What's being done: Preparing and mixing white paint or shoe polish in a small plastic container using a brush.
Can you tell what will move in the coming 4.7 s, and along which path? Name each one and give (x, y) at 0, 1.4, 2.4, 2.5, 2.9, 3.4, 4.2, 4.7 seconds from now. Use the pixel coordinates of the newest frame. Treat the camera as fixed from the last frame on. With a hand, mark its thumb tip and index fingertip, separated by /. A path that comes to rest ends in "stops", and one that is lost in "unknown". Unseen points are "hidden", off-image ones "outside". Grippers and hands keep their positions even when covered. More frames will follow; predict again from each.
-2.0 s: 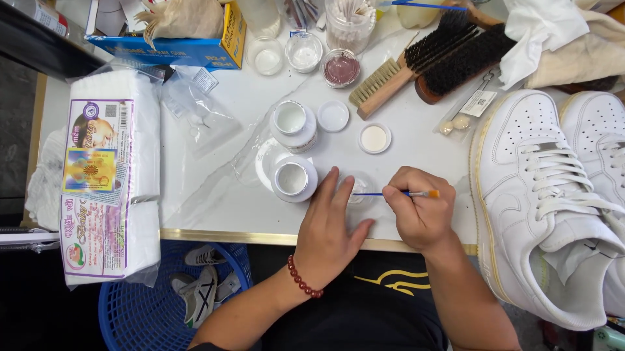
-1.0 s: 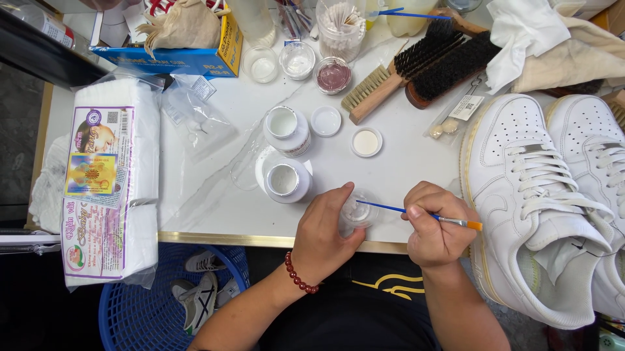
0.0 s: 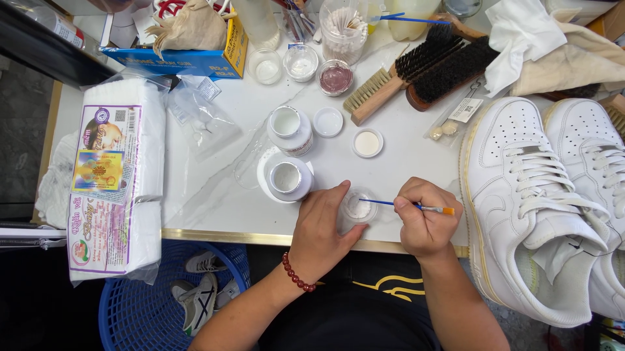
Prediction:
thin blue paintbrush: (407, 205) (413, 221) (419, 218) (420, 217) (410, 216) (414, 216) (426, 213) (432, 220)
white plastic bottle: (289, 179) (323, 191) (327, 177) (321, 175) (266, 176) (233, 153) stops
white plastic bottle: (290, 130) (290, 130) (290, 130) (290, 130) (290, 130) (290, 130) (300, 158) (313, 185)
left hand: (362, 226)/(347, 182) (324, 186)/(340, 183) (316, 175)/(339, 170) (311, 176)/(331, 167) (291, 190)/(254, 160) (322, 192)/(266, 151) (323, 170)/(284, 139) (325, 196)/(299, 162)
right hand: (399, 195)/(402, 203) (393, 209)/(393, 209) (418, 209)/(415, 214) (419, 209)/(416, 213) (409, 206)/(409, 212) (415, 212)/(415, 216) (435, 206)/(431, 212) (441, 210)/(436, 215)

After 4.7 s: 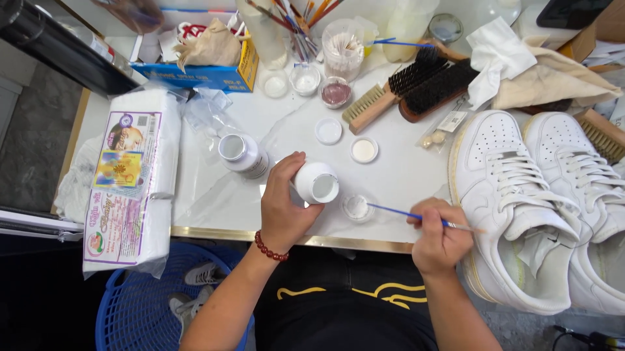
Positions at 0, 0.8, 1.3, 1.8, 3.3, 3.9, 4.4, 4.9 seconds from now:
thin blue paintbrush: (425, 218) (419, 214) (422, 215) (434, 221) stops
white plastic bottle: (314, 182) (311, 181) (317, 187) (326, 185) (336, 189) stops
left hand: (325, 195)/(303, 161) (329, 197)/(303, 161) (321, 199)/(311, 166) (317, 191)/(325, 170) (323, 192)/(344, 177) (322, 191)/(342, 176) stops
right hand: (433, 208)/(429, 214) (428, 206)/(423, 210) (428, 205)/(423, 210) (447, 213)/(438, 216) (447, 216)/(437, 215) stops

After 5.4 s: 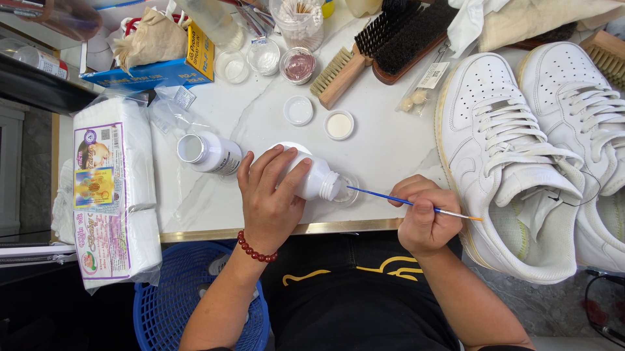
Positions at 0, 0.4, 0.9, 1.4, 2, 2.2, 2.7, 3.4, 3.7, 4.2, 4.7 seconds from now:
thin blue paintbrush: (414, 204) (397, 210) (386, 217) (384, 211) (373, 191) (355, 199) (349, 197) (356, 189) (353, 187) (351, 183) (344, 190)
white plastic bottle: (309, 177) (309, 179) (308, 178) (300, 179) (276, 146) stops
small clear plastic mixing cup: (346, 192) (346, 192) (346, 192) (346, 192) (346, 192) (340, 199) (336, 201) (335, 199) stops
left hand: (295, 185)/(309, 163) (304, 189)/(308, 163) (305, 188)/(305, 162) (311, 196)/(287, 160) (332, 225)/(294, 188) (343, 215)/(322, 171) (335, 219)/(322, 171) (331, 215)/(318, 171) stops
right hand: (424, 201)/(418, 198) (386, 206)/(392, 200) (367, 214)/(379, 209) (365, 202)/(375, 205) (355, 179)/(366, 189) (341, 187)/(353, 195) (338, 186)/(348, 193) (339, 181)/(345, 187) (334, 182)/(344, 188) (332, 175)/(342, 182) (330, 181)/(341, 187)

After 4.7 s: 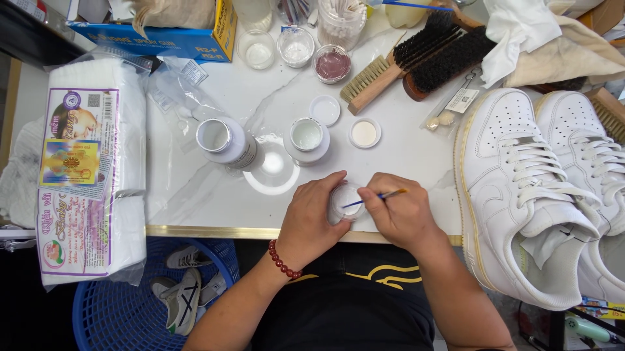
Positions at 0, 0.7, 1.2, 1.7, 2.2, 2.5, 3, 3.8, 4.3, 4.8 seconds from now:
thin blue paintbrush: (374, 198) (373, 200) (373, 198) (368, 210) (380, 196) (374, 198) (382, 188) (386, 184) (388, 184) (363, 211)
left hand: (348, 220)/(343, 173) (347, 222)/(342, 174) (346, 222)/(342, 175) (347, 221)/(343, 177) (347, 221)/(344, 178) (348, 221)/(343, 177) (348, 220)/(344, 174) (352, 222)/(348, 175) (348, 236)/(332, 183) (326, 172)/(266, 119)
right hand: (361, 187)/(370, 195) (362, 183)/(370, 191) (361, 181)/(371, 191) (358, 190)/(370, 199) (367, 179)/(377, 190) (371, 176)/(378, 191) (380, 169)/(381, 179) (380, 176)/(381, 169) (379, 191)/(382, 164) (408, 177)/(427, 178)

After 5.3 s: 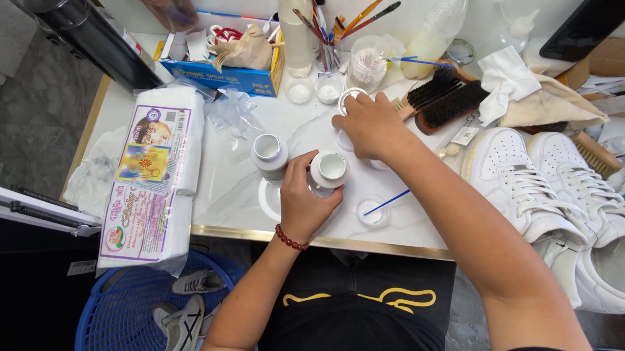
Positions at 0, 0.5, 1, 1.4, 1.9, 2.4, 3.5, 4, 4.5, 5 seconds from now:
thin blue paintbrush: (398, 196) (398, 196) (398, 196) (398, 196) (398, 196) (398, 196) (398, 196) (398, 196) (415, 199) (414, 200)
white plastic bottle: (327, 172) (328, 173) (336, 183) (341, 203) (342, 209) (336, 217) (333, 141) (334, 121) stops
white bottle cap: (352, 101) (356, 138) (348, 156) (351, 185) (356, 192) (354, 204) (333, 118) (338, 106) stops
small clear plastic mixing cup: (371, 212) (371, 212) (371, 212) (371, 212) (371, 212) (371, 212) (371, 212) (371, 212) (378, 223) (374, 224)
left hand: (340, 186)/(318, 153) (342, 188)/(317, 154) (349, 200)/(331, 161) (345, 228)/(347, 176) (352, 235)/(348, 186) (340, 250)/(349, 195) (326, 190)/(306, 160) (348, 228)/(335, 185) (377, 244)/(385, 195) (371, 242)/(386, 196)
right hand: (362, 145)/(340, 127) (371, 158)/(349, 125) (359, 169)/(363, 145) (373, 199)/(337, 167) (357, 211)/(359, 181) (364, 236)/(355, 188) (322, 136)/(340, 113) (411, 220)/(417, 203) (412, 199)/(407, 200) (406, 209)/(407, 212)

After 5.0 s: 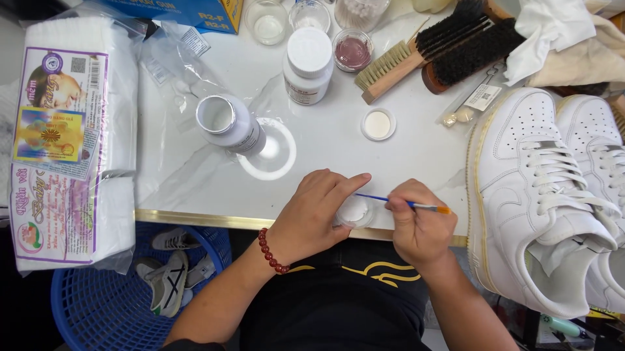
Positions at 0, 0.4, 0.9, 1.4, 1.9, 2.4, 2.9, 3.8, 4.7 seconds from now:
thin blue paintbrush: (402, 202) (395, 205) (409, 210) (407, 205) (415, 204) (404, 228) (386, 252) (412, 265) (425, 236)
small clear plastic mixing cup: (353, 210) (354, 205) (352, 200) (350, 197) (350, 201) (350, 205) (342, 206) (345, 201) (349, 201)
left hand: (350, 227)/(368, 177) (348, 222)/(365, 170) (345, 215)/(360, 165) (343, 217)/(347, 167) (344, 218)/(346, 180) (343, 224)/(348, 180) (343, 224)/(346, 180) (346, 222)/(338, 170) (345, 219)/(344, 166)
right hand: (392, 193)/(393, 195) (378, 208)/(381, 207) (382, 190)/(383, 194) (382, 180)/(383, 183) (389, 180)/(389, 185) (379, 195)/(383, 198) (361, 207)/(366, 209) (380, 188)/(380, 194) (393, 176)/(391, 181)

